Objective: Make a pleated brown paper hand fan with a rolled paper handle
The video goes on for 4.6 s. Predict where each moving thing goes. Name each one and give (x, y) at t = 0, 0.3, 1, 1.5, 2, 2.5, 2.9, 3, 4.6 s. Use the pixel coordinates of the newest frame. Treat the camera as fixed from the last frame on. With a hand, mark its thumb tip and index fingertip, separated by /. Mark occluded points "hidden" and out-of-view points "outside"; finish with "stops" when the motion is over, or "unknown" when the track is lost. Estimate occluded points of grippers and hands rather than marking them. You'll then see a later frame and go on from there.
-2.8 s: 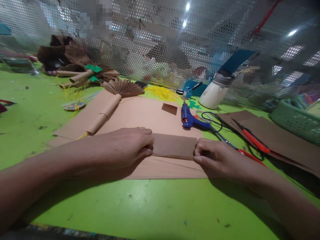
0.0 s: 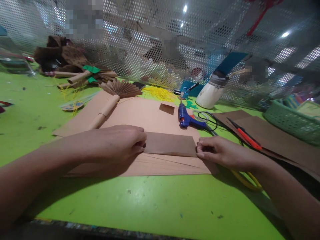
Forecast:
right hand: (198, 155)/(205, 160) (197, 155)/(205, 160) (197, 155)/(202, 159) (196, 153)/(194, 156) (195, 157)/(180, 150) (191, 164)/(177, 159) (194, 163)/(177, 156) (194, 163)/(177, 156) (187, 171)/(177, 158)

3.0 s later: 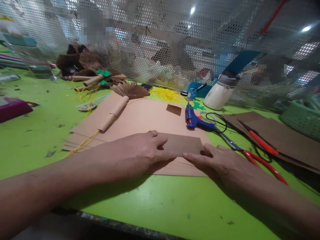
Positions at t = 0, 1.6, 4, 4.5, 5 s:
right hand: (202, 164)/(184, 157) (194, 172)/(184, 158) (205, 156)/(208, 163) (202, 160)/(202, 165) (199, 156)/(202, 162)

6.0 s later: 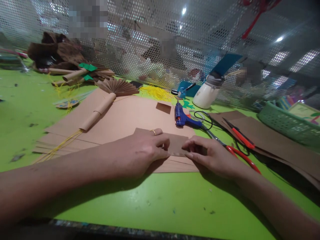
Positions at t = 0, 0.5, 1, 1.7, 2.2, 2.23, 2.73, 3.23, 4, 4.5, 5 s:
brown paper sheet: (164, 142) (160, 140) (161, 140) (161, 141) (161, 140) (161, 140) (161, 141) (166, 143) (161, 143) (159, 143) (156, 141)
left hand: (165, 158)/(164, 165) (177, 159)/(188, 155) (173, 160)/(182, 157) (175, 161)/(175, 159) (174, 161)/(173, 159) (174, 161)/(173, 159) (172, 160)/(176, 160) (173, 152)/(176, 156) unknown
right hand: (186, 154)/(184, 152) (186, 153)/(182, 149) (191, 153)/(183, 149) (198, 163)/(183, 163) (203, 162)/(189, 167) (203, 162)/(189, 166) (203, 164)/(185, 163) (206, 156)/(191, 154) (187, 162)/(173, 161) (189, 162)/(175, 162) (163, 152)/(162, 154)

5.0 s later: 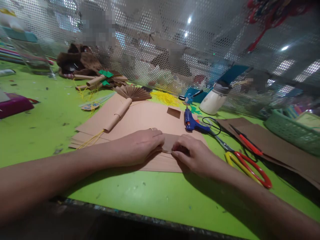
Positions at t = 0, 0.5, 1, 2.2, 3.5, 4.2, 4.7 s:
left hand: (163, 149)/(158, 152) (162, 147)/(157, 152) (165, 151)/(161, 152) (165, 147)/(164, 151) (163, 151)/(168, 156) (158, 155)/(158, 157) (153, 155)/(161, 154)
right hand: (175, 153)/(175, 154) (174, 151)/(178, 155) (174, 151)/(178, 156) (173, 150)/(176, 155) (179, 151)/(171, 154) (179, 160)/(169, 159) (178, 160)/(168, 160)

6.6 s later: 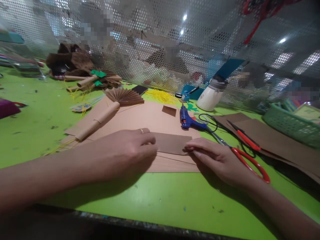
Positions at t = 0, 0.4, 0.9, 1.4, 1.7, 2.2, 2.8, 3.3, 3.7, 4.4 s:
right hand: (195, 152)/(185, 148) (187, 153)/(190, 158) (186, 152)/(189, 156) (185, 150)/(190, 156) (186, 150)/(191, 155) (187, 151)/(191, 155) (192, 147)/(192, 146) (195, 149)/(193, 148) (181, 151)/(191, 148) (194, 151)/(190, 148)

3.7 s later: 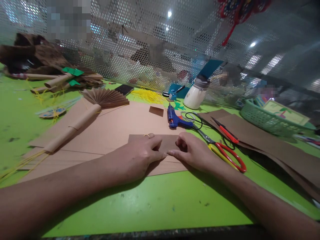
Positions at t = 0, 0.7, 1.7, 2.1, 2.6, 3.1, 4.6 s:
brown paper sheet: (161, 144) (161, 144) (162, 144) (161, 144) (162, 143) (161, 163) (157, 160)
left hand: (164, 158)/(163, 161) (157, 158)/(153, 164) unknown
right hand: (170, 152)/(179, 148) (182, 151)/(178, 148) (185, 146)/(175, 137) (177, 153)/(174, 153) (178, 150)/(178, 157) (184, 144)/(185, 154) (167, 146)/(167, 151)

